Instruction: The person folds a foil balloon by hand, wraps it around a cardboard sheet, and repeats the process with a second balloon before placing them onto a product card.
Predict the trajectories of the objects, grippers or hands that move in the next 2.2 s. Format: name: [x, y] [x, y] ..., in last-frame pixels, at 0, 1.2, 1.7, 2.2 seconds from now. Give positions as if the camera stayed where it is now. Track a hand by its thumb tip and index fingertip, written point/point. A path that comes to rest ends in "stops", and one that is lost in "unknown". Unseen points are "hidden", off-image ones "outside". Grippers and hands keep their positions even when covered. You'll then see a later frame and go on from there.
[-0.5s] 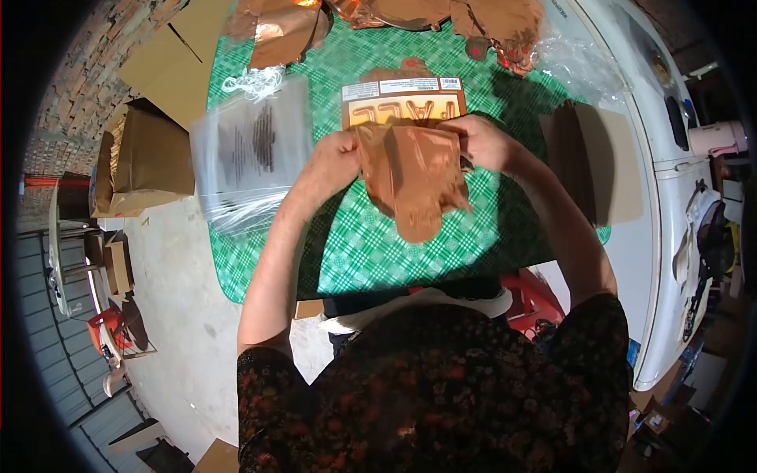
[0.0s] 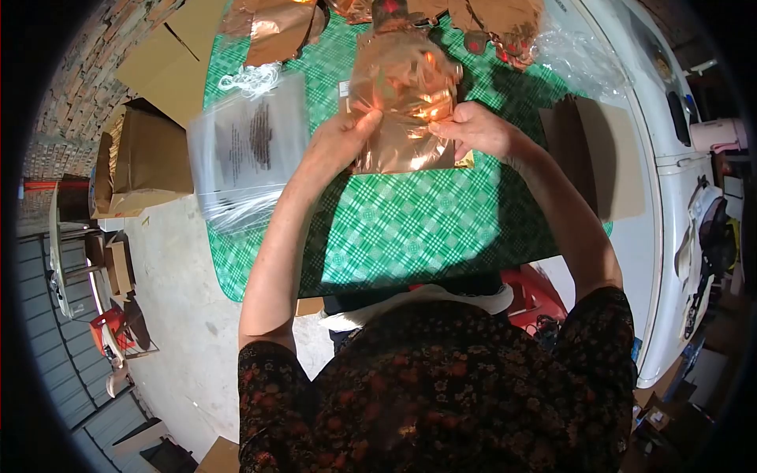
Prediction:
right hand: [428, 129]/[434, 137] [432, 140]/[432, 139] [465, 132]/[467, 119] [462, 139]/[463, 122]

